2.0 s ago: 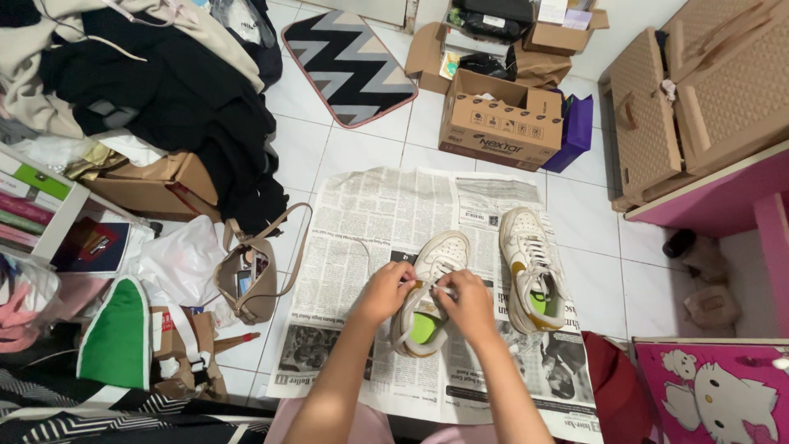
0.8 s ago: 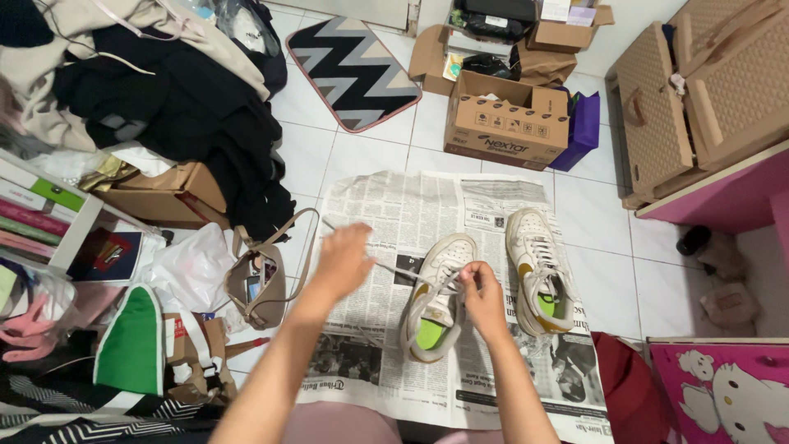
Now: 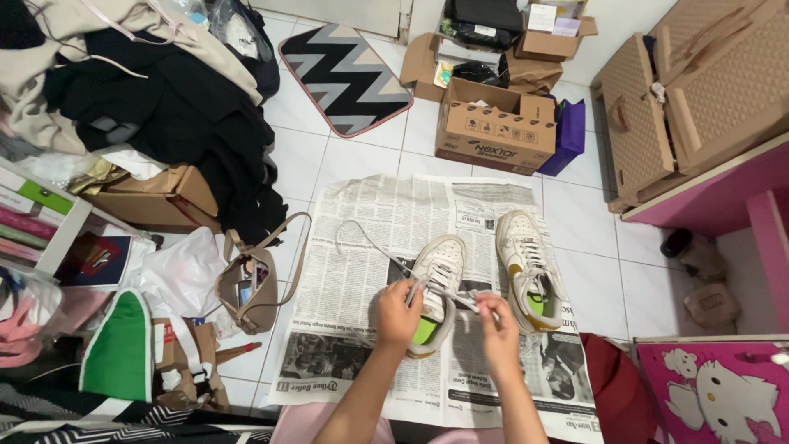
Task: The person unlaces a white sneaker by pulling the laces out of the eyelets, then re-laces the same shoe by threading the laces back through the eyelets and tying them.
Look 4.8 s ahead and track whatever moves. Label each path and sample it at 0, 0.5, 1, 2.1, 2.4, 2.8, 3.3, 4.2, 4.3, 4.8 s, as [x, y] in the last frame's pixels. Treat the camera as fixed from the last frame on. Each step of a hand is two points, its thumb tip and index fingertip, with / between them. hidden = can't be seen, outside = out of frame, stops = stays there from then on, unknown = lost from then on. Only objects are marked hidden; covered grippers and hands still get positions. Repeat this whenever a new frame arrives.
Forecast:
white sneaker with gold swoosh: [434, 294] [440, 281] [439, 275] [435, 273] [434, 274] [438, 279] stops
white shoelace: [439, 286] [444, 276] [439, 266] [434, 265] [438, 268] [448, 281] [444, 282] [439, 271] [439, 271] [447, 282]
left hand: [420, 287]/[415, 283] [430, 284]/[427, 278] [431, 276]/[427, 273] [427, 280]/[422, 274] [427, 280]/[420, 276] [428, 280]/[421, 276] [426, 279]/[420, 277] [426, 282]/[424, 271] [425, 281]/[424, 269] [431, 287]/[429, 274]
right hand: [480, 308]/[476, 309] [463, 292]/[466, 283] [449, 278]/[453, 275] [434, 276]/[438, 272] [443, 283]/[448, 280] [485, 334]/[489, 330] [459, 306]/[462, 300] [445, 282]/[445, 283] [445, 283]/[447, 283] [465, 298]/[469, 299]

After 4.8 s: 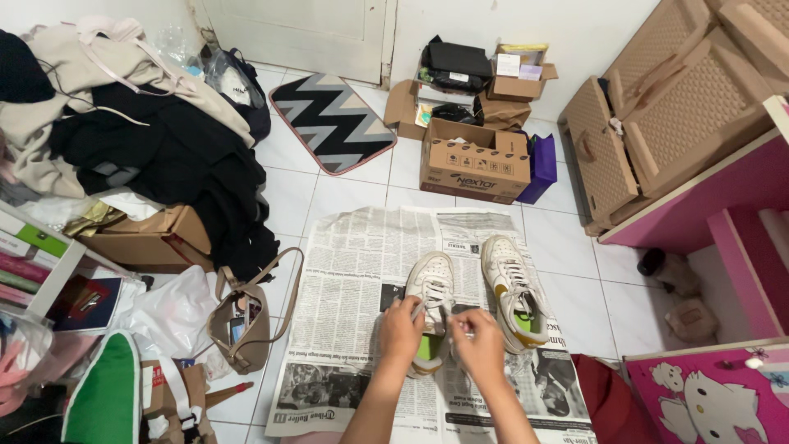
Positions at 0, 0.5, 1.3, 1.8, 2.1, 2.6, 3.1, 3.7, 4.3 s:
white shoelace: [436, 307] [495, 305] [399, 324] [412, 324] [431, 297] [435, 297] [434, 298] [433, 303] [442, 299]
left hand: [422, 314]/[418, 301] [462, 345]/[465, 292] [337, 303]/[349, 300] [341, 314]/[360, 298] [428, 313]/[422, 297] [423, 311]/[426, 305] [422, 307]/[426, 303] [446, 346]/[445, 335] [440, 331]/[436, 327]
right hand: [455, 321]/[458, 322] [577, 301]/[562, 296] [415, 379]/[409, 353] [450, 307]/[449, 303] [444, 308]/[443, 302] [443, 305]/[445, 304] [440, 296]/[442, 303] [456, 292]/[454, 302] [484, 291]/[474, 296]

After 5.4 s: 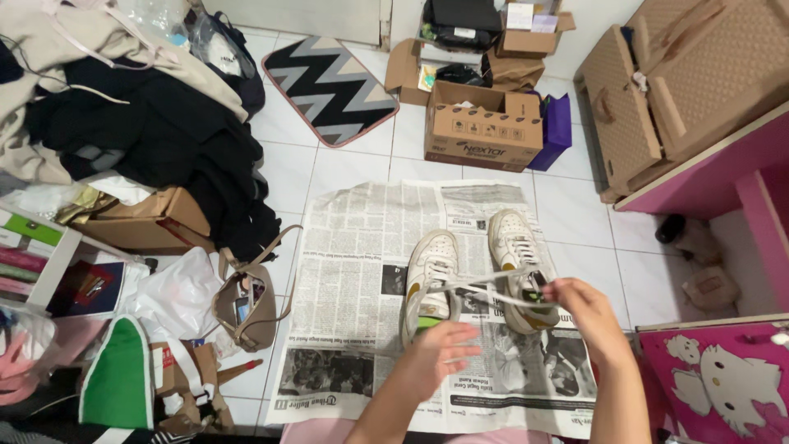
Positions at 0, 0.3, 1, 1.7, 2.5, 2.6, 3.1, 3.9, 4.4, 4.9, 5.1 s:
white shoelace: [475, 286] [450, 276] [446, 275] [481, 279] [454, 281] [453, 281] [478, 299] [408, 281] [402, 286] [429, 276] [430, 274]
left hand: [454, 325]/[466, 327] [457, 353]/[468, 340] [423, 357]/[432, 345] [428, 312]/[434, 306] [440, 279]/[443, 273] [441, 276]/[442, 272] [439, 272]/[436, 267] [383, 280]/[404, 280] [303, 291]/[306, 290] [441, 319]/[437, 309] [461, 316]/[440, 289]
right hand: [561, 287]/[554, 288] [470, 293]/[470, 279] [465, 279]/[465, 277] [536, 275]/[541, 271] [463, 305]/[460, 291] [461, 309]/[458, 292] [551, 337]/[556, 342] [332, 271]/[325, 262] [446, 264]/[448, 264] [447, 274]/[447, 274] [446, 275]/[447, 276]

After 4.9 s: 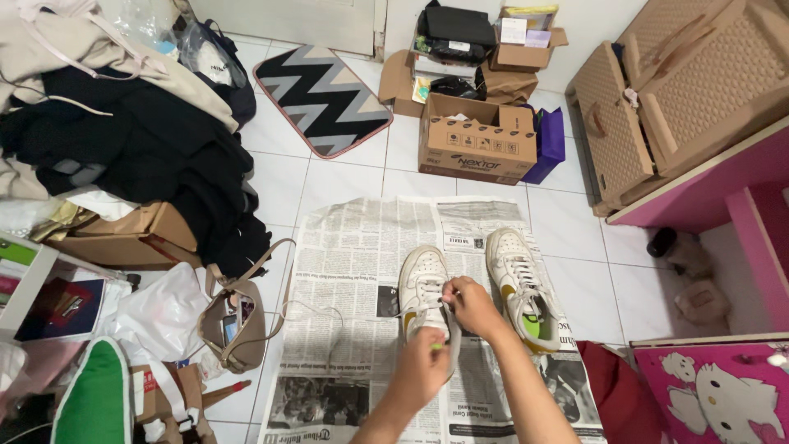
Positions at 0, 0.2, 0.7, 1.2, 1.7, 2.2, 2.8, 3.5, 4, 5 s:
white sneaker with gold swoosh: [427, 308] [428, 307] [437, 285] [427, 300] [426, 301] [421, 298] [417, 302] [420, 309] stops
white shoelace: [430, 300] [431, 297] [453, 279] [446, 295] [451, 299] [446, 297] [451, 307] [445, 303] [448, 303] [462, 314]
left hand: [444, 346]/[440, 336] [464, 343]/[443, 315] [433, 318]/[444, 295] [425, 335]/[435, 310] [427, 334]/[433, 307] [425, 338]/[429, 306] [421, 343]/[422, 306] [400, 289]/[397, 289] [396, 278]/[386, 273] [422, 340]/[410, 308]
right hand: [449, 297]/[448, 298] [448, 298]/[449, 300] [469, 284]/[469, 286] [468, 296]/[465, 296] [486, 306]/[480, 317] [490, 299]/[480, 303] [479, 333]/[493, 320] [479, 317]/[483, 315] [480, 315]/[484, 320] [523, 279]/[523, 280]

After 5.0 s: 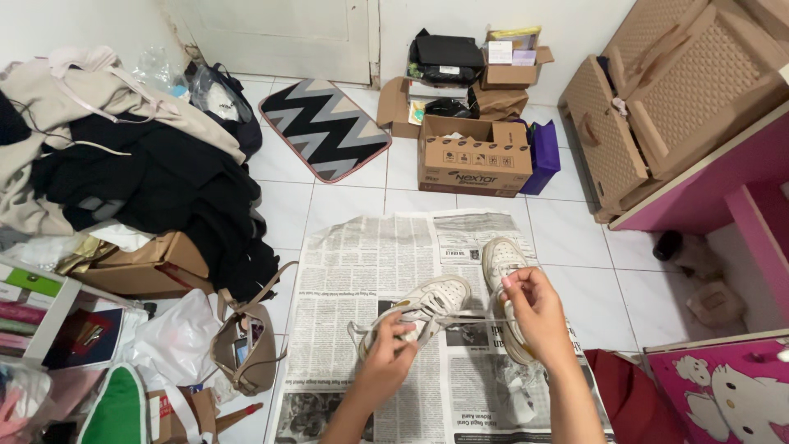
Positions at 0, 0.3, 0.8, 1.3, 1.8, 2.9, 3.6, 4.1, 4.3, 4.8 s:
white sneaker with gold swoosh: [415, 317] [415, 317] [415, 318] [414, 314] [414, 316] [409, 313] [433, 305] [409, 326] [399, 340] [410, 311]
white shoelace: [450, 317] [451, 310] [430, 309] [429, 305] [435, 311] [425, 305] [369, 274] [392, 302] [354, 290] [401, 290]
left hand: [413, 344]/[402, 315] [431, 333]/[417, 309] [431, 328]/[426, 316] [426, 317]/[420, 314] [427, 319]/[420, 313] [423, 321]/[418, 315] [437, 294]/[443, 291] [355, 258]/[355, 257] [339, 253]/[325, 229] [400, 303]/[396, 266]
right hand: [505, 280]/[507, 281] [517, 277]/[520, 276] [440, 326]/[443, 318] [446, 316]/[448, 310] [483, 324]/[479, 332] [439, 319]/[441, 327] [381, 260]/[373, 270] [440, 277]/[437, 269] [453, 304]/[451, 298] [428, 298]/[432, 298]

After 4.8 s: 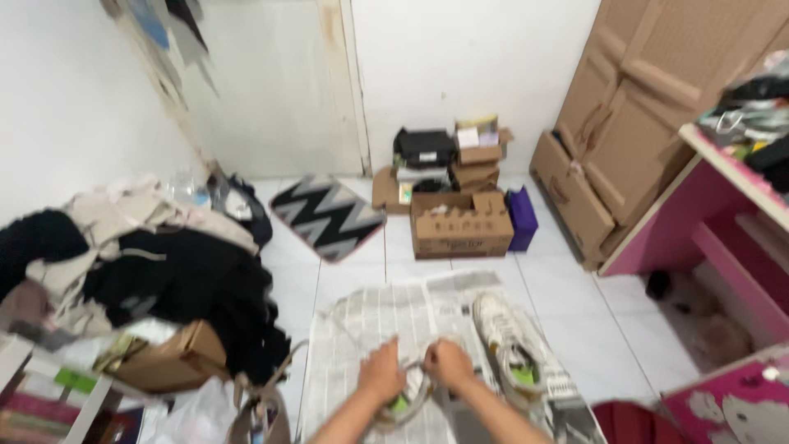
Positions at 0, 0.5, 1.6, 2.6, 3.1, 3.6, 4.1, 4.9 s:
white sneaker with gold swoosh: [413, 380] [426, 358] [414, 379] [412, 380] [413, 378] [411, 375] stops
white shoelace: [401, 359] [358, 354] [386, 357] [396, 360] [404, 363] [419, 368] [428, 378] [399, 362]
left hand: [400, 370]/[394, 337] [415, 358]/[416, 354] [408, 367]/[407, 360] [408, 365]/[408, 359] [409, 363]/[408, 360] [405, 360]/[404, 357] [402, 363]/[392, 353] [397, 369]/[387, 368]
right hand: [425, 364]/[430, 363] [416, 364]/[422, 359] [414, 369]/[422, 365] [414, 370]/[420, 367] [415, 368]/[418, 365] [437, 388]/[436, 378] [453, 401]/[452, 396] [417, 368]/[422, 367]

